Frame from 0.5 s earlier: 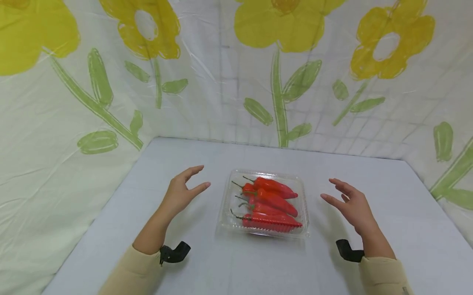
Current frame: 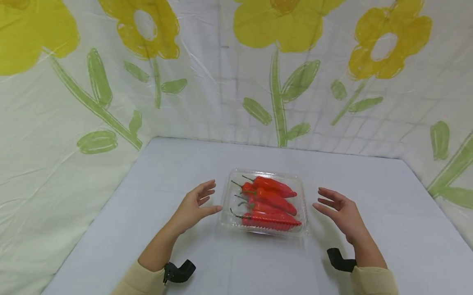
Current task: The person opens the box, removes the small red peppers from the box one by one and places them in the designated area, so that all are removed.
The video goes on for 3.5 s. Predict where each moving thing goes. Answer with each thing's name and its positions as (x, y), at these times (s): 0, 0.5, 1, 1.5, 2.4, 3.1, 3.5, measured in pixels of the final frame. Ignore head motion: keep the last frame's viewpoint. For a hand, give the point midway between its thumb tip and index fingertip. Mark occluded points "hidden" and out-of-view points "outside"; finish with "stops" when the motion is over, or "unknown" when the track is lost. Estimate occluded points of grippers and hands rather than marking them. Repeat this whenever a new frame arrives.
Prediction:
clear plastic clamshell box: (264, 202) (264, 202) (264, 202) (265, 203) (266, 198) (265, 190) (261, 193)
left hand: (215, 194) (219, 205) (217, 213) (216, 218) (219, 182) (223, 168) (227, 170)
right hand: (314, 196) (306, 210) (306, 218) (306, 226) (312, 194) (302, 176) (295, 178)

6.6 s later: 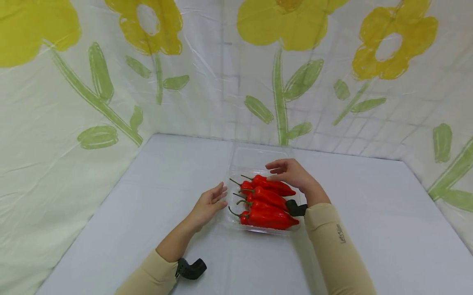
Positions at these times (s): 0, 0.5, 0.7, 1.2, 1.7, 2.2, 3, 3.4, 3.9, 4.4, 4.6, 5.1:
red pepper with straight stem: (273, 185) (273, 185) (272, 184) (273, 185) (273, 185) (273, 186) (269, 180) (272, 178) (279, 175) (291, 176) (293, 174) (305, 174)
right hand: (264, 173) (263, 180) (263, 182) (264, 183) (264, 184) (265, 184) (262, 179) (265, 177) (272, 173) (285, 173) (288, 172) (300, 170)

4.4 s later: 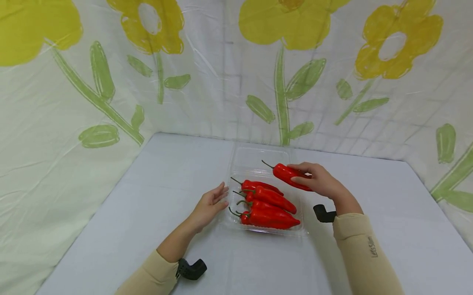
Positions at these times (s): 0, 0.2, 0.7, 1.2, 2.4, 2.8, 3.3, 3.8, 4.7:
red pepper with straight stem: (292, 176) (295, 174) (306, 174) (318, 175) (329, 169) (325, 171) (322, 173) stops
right hand: (286, 173) (290, 172) (302, 170) (313, 168) (328, 163) (326, 165) (323, 169) (320, 169) (318, 169)

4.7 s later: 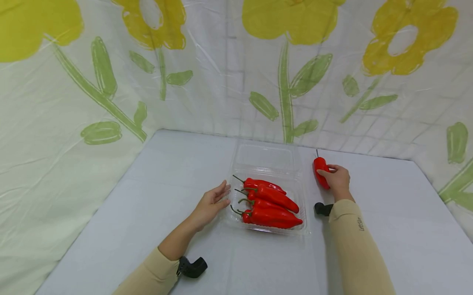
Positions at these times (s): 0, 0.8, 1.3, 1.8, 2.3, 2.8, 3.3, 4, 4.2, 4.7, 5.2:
right hand: (322, 168) (322, 167) (326, 163) (323, 157) (312, 152) (298, 157) (285, 165) (280, 171) (280, 173) unknown

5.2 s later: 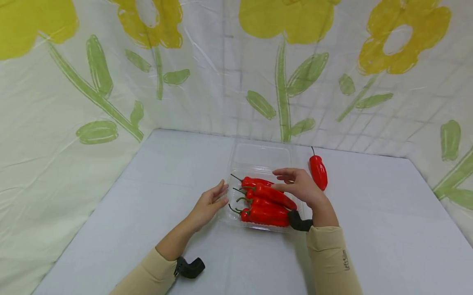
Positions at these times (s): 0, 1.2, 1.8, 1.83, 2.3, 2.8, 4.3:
red pepper with curved stem: (275, 196) (275, 196) (275, 196) (275, 196) (275, 195) (273, 191) (280, 178)
right hand: (271, 181) (265, 191) (265, 193) (265, 193) (263, 192) (262, 187) (272, 174)

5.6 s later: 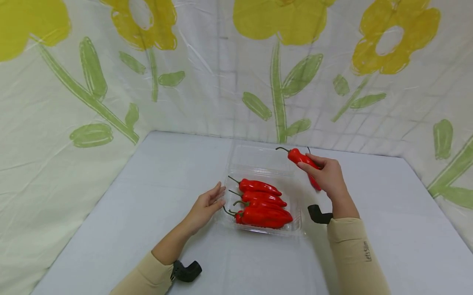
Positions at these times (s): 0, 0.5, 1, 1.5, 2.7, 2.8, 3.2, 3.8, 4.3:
red pepper with curved stem: (305, 162) (324, 160) (336, 161) (343, 162) (347, 168) (346, 169) (342, 171) (340, 173) (339, 174)
right hand: (300, 158) (320, 155) (331, 156) (338, 156) (344, 163) (343, 163) (341, 165) stops

